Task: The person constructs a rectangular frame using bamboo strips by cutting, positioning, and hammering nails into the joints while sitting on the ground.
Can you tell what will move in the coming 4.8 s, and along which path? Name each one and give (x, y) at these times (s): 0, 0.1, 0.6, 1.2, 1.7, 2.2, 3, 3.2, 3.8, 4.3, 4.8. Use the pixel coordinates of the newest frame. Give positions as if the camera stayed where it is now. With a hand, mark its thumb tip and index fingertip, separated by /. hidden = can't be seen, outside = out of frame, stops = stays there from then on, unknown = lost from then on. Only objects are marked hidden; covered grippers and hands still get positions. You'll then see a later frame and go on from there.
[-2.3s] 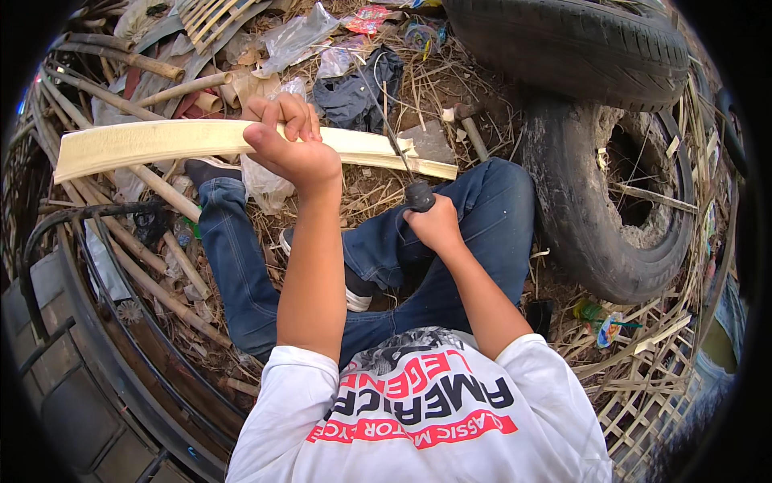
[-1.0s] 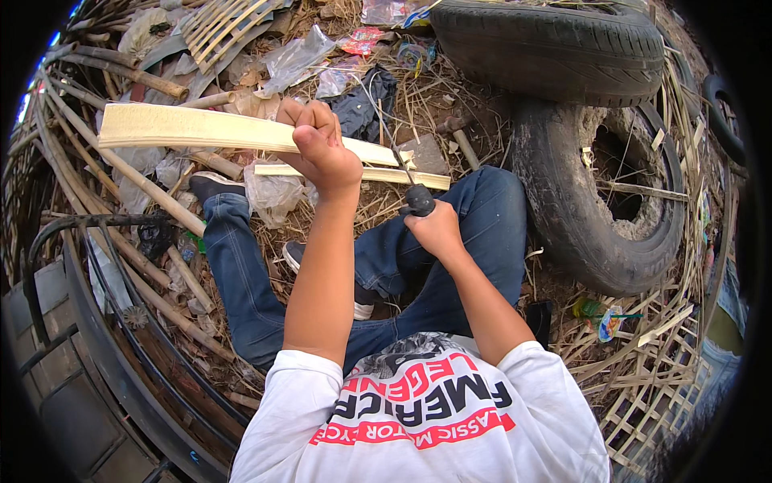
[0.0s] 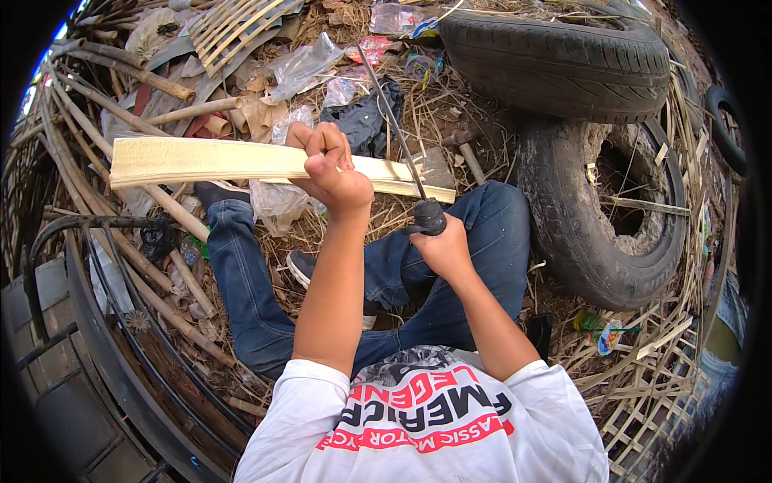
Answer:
wide bamboo strip: (268, 161) (265, 168) (267, 154) (271, 166) (265, 153) (270, 151) (280, 126) (269, 133) (273, 134) (260, 109) (287, 74)
machete with black handle: (404, 151) (396, 145) (416, 160) (416, 171) (415, 159) (417, 172) (427, 151) (400, 130) (420, 151) (412, 155) (405, 147)
left hand: (302, 163)/(321, 151) (302, 170)/(321, 155) (308, 157)/(326, 150) (316, 164)/(330, 151) (306, 146)/(329, 152) (307, 145)/(327, 145) (334, 111)/(339, 136) (325, 117)/(339, 146) (324, 116)/(339, 139) (328, 89)/(326, 122) (343, 66)/(339, 94)
right hand: (415, 230)/(422, 231) (413, 230)/(421, 229) (430, 231)/(436, 231) (424, 232)/(430, 232) (428, 235)/(430, 237) (423, 230)/(430, 233) (427, 230)/(431, 231) (415, 224)/(423, 215) (436, 213)/(436, 213) (423, 227)/(428, 232) (421, 222)/(427, 223)

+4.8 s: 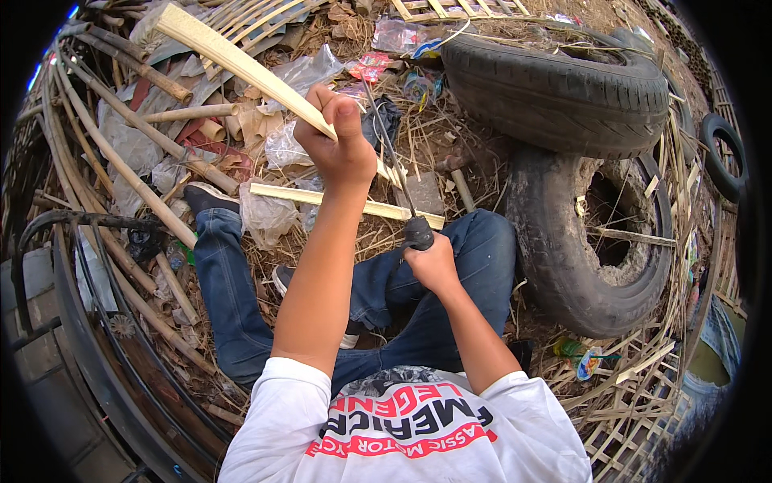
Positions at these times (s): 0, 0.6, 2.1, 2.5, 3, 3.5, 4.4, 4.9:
wide bamboo strip: (287, 97) (290, 96) (246, 222) (283, 267) (362, 257) (383, 246) (407, 269) (389, 267)
machete with black handle: (397, 171) (395, 172) (400, 161) (418, 131) (516, 130) (486, 106) (395, 215) (469, 115)
left hand: (346, 96)/(337, 120) (336, 94)/(332, 130) (137, 262)/(178, 241) (174, 308)/(206, 301) (351, 376)/(369, 326) (389, 278)/(388, 273) (417, 319)/(397, 298) (403, 323)/(387, 299)
right hand: (408, 247)/(413, 249) (406, 235)/(411, 240) (412, 264)/(418, 260) (371, 247)/(380, 247) (417, 216)/(423, 211) (418, 229)/(426, 226) (511, 248)/(517, 222) (562, 201)/(570, 180)

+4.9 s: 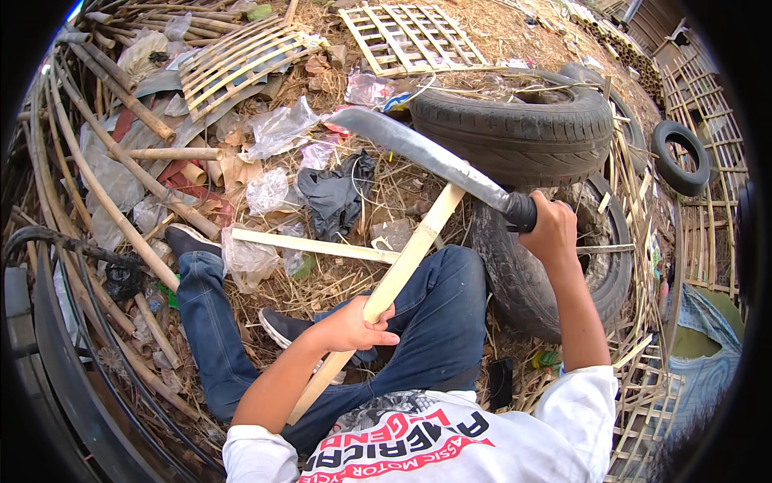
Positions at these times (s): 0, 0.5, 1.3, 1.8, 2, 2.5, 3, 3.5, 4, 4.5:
wide bamboo strip: (381, 298) (378, 283) (389, 306) (392, 304) (397, 312) (359, 278) (328, 245) (377, 249) (378, 271) (355, 260)
machete with black handle: (444, 164) (447, 152) (401, 214) (400, 213) (403, 225) (533, 199) (562, 256) (532, 264) stops
left hand: (398, 347)/(381, 327) (366, 361)/(361, 333) (382, 368)/(371, 341) (397, 352)/(383, 330) (391, 369)/(379, 344) (370, 325)/(360, 306) (357, 265)/(341, 263) (380, 298)/(354, 270) (403, 317)/(361, 282) (361, 301)/(350, 300)
right hand: (526, 229)/(531, 210) (499, 258)/(509, 237) (500, 260)/(503, 235) (500, 259)/(501, 234) (510, 235)/(511, 214) (561, 276)/(568, 264) (588, 323)/(594, 305) (501, 272)/(498, 247) (423, 256)/(413, 251) (529, 181)/(524, 176)

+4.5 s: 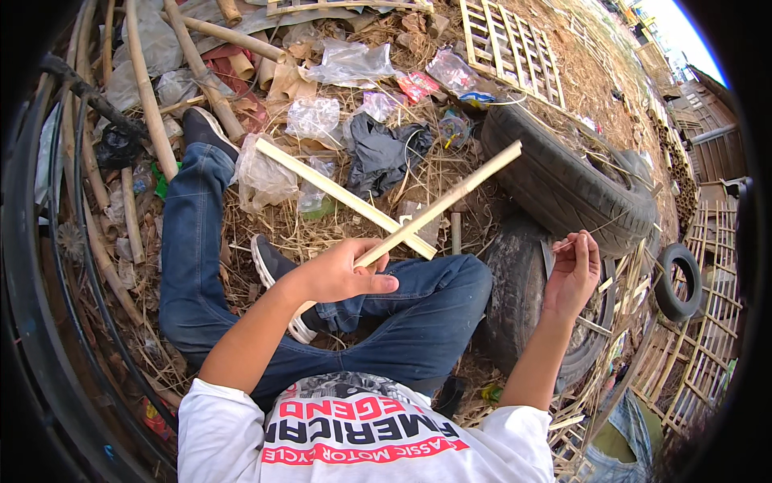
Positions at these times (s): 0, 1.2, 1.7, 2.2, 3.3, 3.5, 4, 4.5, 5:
wide bamboo strip: (404, 233) (367, 173) (368, 184) (360, 181) (358, 188) (360, 184) (375, 189) (386, 194) (440, 205)
left hand: (397, 280)/(377, 270) (360, 198)/(343, 210) (313, 179)/(320, 200) (346, 198)/(337, 203) (341, 206)/(335, 211) (344, 207)/(337, 213) (307, 200)/(320, 204) (227, 138)/(235, 144) (124, 90)/(134, 94)
right hand: (583, 238)/(580, 232) (363, 286)/(360, 282) (369, 289)/(363, 288) (367, 294)/(361, 293) (372, 296)/(368, 294) (374, 296)/(370, 292) (390, 282)/(381, 280) (405, 286)/(397, 285) (453, 289)/(445, 289)

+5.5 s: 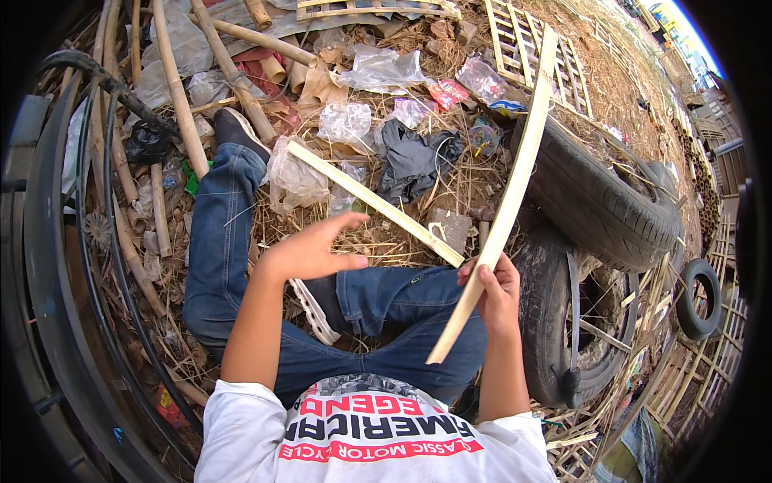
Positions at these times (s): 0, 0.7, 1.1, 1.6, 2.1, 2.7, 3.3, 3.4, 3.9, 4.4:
wide bamboo strip: (511, 203) (439, 205) (434, 233) (398, 255) (451, 179) (479, 161) (468, 159) (462, 168) (456, 162) (454, 165)
narrow bamboo strip: (376, 202) (376, 202) (376, 202) (376, 202) (376, 202) (378, 201) (381, 187) (385, 188) (363, 206) (368, 202)
left hand: (357, 260)/(361, 218) (385, 290)/(391, 296) (360, 287)/(342, 265) (309, 247)/(277, 216) (391, 200)/(384, 165) (389, 220)/(400, 209) (402, 212)/(400, 192) (407, 213)/(403, 192) (386, 234)/(381, 213) (395, 233)/(390, 210)
right hand: (483, 264)/(475, 257) (427, 233)/(423, 235) (501, 242)/(492, 223) (491, 285)/(511, 254) (494, 271)/(505, 270) (491, 256)/(491, 251) (457, 225)/(455, 216) (454, 229)/(453, 220) (446, 229)/(444, 218) (454, 233)/(452, 230)

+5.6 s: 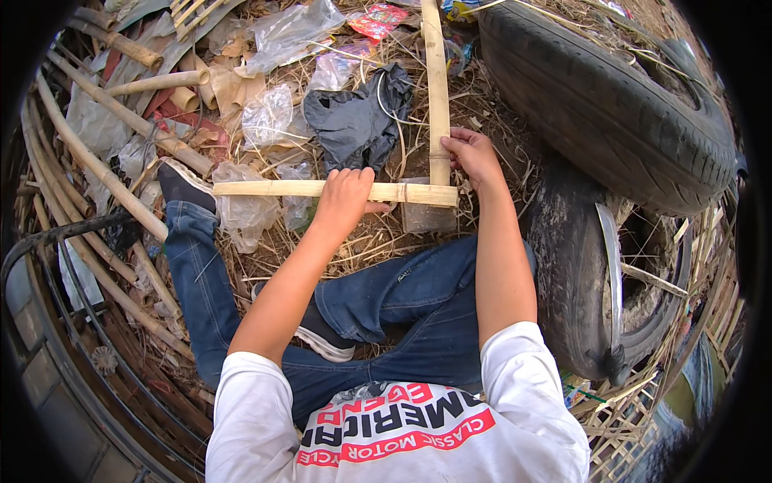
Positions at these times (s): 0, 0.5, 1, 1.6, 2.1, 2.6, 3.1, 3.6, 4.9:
left hand: (383, 211)/(365, 188) (382, 216)/(364, 196) (377, 210)/(361, 191) (370, 206)/(357, 186) (370, 205)/(357, 184) (369, 202)/(359, 179) (376, 216)/(367, 173) (374, 213)/(361, 179) (376, 209)/(362, 176)
right hand: (438, 140)/(439, 134) (443, 143)/(442, 137) (446, 144)/(443, 139) (444, 142)/(442, 136) (446, 163)/(451, 150) (437, 198)/(446, 188) stops

